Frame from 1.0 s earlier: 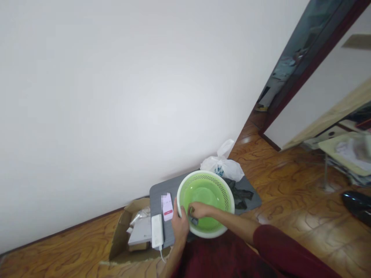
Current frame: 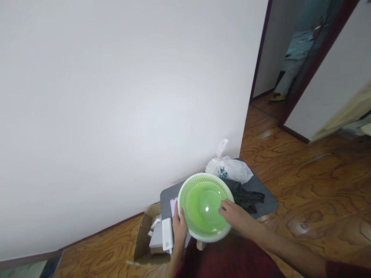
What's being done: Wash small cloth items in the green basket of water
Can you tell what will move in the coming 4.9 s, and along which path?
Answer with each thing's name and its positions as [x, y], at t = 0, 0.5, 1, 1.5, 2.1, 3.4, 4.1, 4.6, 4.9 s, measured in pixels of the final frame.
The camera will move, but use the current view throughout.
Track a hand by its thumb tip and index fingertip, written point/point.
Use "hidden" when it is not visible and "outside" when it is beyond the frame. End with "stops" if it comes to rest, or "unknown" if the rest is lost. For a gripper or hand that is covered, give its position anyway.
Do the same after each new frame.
small gray-purple cloth: [221, 208] [219, 182] hidden hidden hidden [232, 197] [206, 231] [196, 225] [185, 222]
left hand: [181, 207]/[177, 200] [182, 207]/[178, 200] [183, 207]/[179, 200] [183, 207]/[181, 199] [182, 207]/[177, 201] [193, 225]/[192, 221] [192, 228]/[195, 230] [192, 227]/[187, 219] [193, 226]/[186, 218]
right hand: [224, 210]/[222, 214] [223, 184]/[218, 182] [202, 174]/[199, 174] [182, 192]/[179, 195] [200, 175]/[197, 176] [235, 200]/[230, 198] [206, 229]/[202, 232] [192, 220]/[190, 220] [181, 215]/[177, 216]

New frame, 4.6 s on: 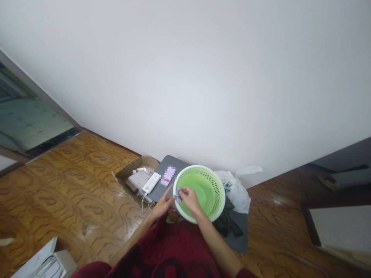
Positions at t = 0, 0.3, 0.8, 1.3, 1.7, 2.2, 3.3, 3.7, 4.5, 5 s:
small gray-purple cloth: [179, 197] [173, 188] [179, 173] [206, 168] [217, 177] [178, 172] [217, 196] [195, 215] [197, 218] [190, 215]
left hand: [177, 195]/[174, 187] [177, 195]/[173, 186] [178, 195]/[176, 189] [177, 195]/[177, 198] [177, 195]/[176, 188] [177, 195]/[176, 198] stops
right hand: [180, 191]/[177, 190] [175, 181]/[172, 179] [184, 176]/[180, 175] [210, 171]/[205, 170] [220, 178]/[216, 174] [184, 174]/[178, 175] [219, 201]/[215, 201] [199, 215]/[192, 216] [201, 217]/[193, 218] [194, 214]/[186, 216]

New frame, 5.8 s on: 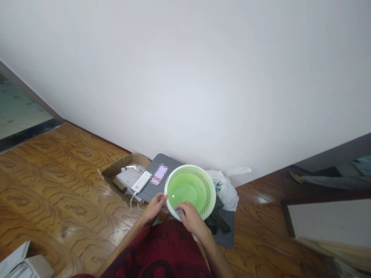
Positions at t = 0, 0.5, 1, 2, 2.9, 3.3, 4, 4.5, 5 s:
small gray-purple cloth: [179, 213] [190, 217] [188, 218] [209, 206] [206, 211] [212, 195] [212, 202] [205, 173] [176, 170]
left hand: [170, 194]/[169, 197] [170, 194]/[168, 197] [169, 194]/[168, 197] [170, 195]/[168, 197] [169, 194]/[168, 197] [169, 195]/[168, 197] [169, 194]/[164, 186] [170, 194]/[164, 186] [169, 194]/[166, 190]
right hand: [182, 211]/[175, 212] [193, 215]/[186, 218] [192, 215]/[184, 219] [212, 209]/[204, 208] [210, 214]/[204, 212] [217, 198]/[210, 196] [215, 205]/[210, 202] [209, 174]/[204, 172] [181, 171]/[174, 171]

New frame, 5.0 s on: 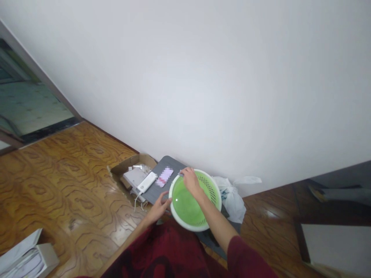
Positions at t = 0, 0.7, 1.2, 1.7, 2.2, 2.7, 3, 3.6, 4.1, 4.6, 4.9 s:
small gray-purple cloth: [181, 174] [192, 169] [215, 185] [216, 208] [214, 213] [219, 192] [221, 201] [215, 213] [218, 208] [213, 219] [219, 202]
left hand: [173, 197]/[171, 193] [174, 198]/[171, 201] [173, 198]/[171, 201] [173, 198]/[172, 200] [173, 198]/[172, 201] [173, 198]/[171, 201] [173, 198]/[171, 201] [174, 198]/[172, 201] [174, 198]/[172, 202] [174, 198]/[170, 199] [173, 198]/[171, 197]
right hand: [186, 175]/[180, 174] [197, 171]/[189, 169] [219, 188]/[211, 185] [220, 214]/[213, 209] [219, 219]/[211, 213] [224, 197]/[217, 192] [224, 205]/[218, 200] [220, 219]/[213, 214] [222, 214]/[215, 209] [218, 225]/[212, 219] [223, 207]/[217, 202]

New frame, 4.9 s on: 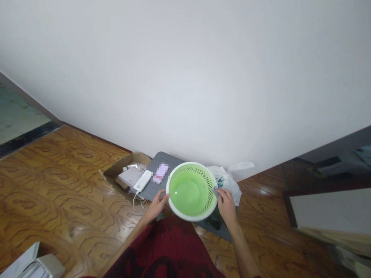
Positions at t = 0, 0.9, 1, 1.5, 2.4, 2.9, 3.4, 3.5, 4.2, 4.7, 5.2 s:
small gray-purple cloth: [216, 191] [182, 165] [176, 169] [172, 170] [212, 182] [215, 199] [213, 199] [214, 199] [211, 206] stops
right hand: [220, 194]/[214, 191] [186, 167]/[179, 166] [180, 170]/[173, 169] [178, 171]/[171, 170] [215, 182]/[209, 180] [219, 202]/[213, 198] [219, 201]/[214, 197] [219, 202]/[214, 198] [216, 210]/[211, 205] [219, 208]/[213, 203] [217, 211]/[211, 206]

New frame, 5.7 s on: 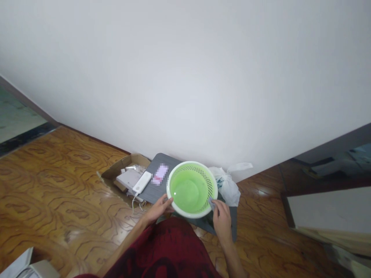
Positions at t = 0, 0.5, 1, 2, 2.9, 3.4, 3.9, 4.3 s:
small gray-purple cloth: [212, 203] [204, 206] [203, 207] [200, 206] [208, 197] [205, 204] [205, 206] [208, 200]
left hand: [175, 198]/[174, 197] [175, 199]/[175, 199] [171, 193]/[170, 197] [172, 189]/[169, 196] [175, 198]/[173, 202] [173, 196]/[172, 200] stops
right hand: [216, 205]/[211, 201] [209, 208]/[203, 204] [209, 210]/[203, 206] [205, 210]/[199, 205] [213, 200]/[208, 195] [211, 206]/[205, 201] [211, 209]/[205, 204] [213, 203]/[208, 199]

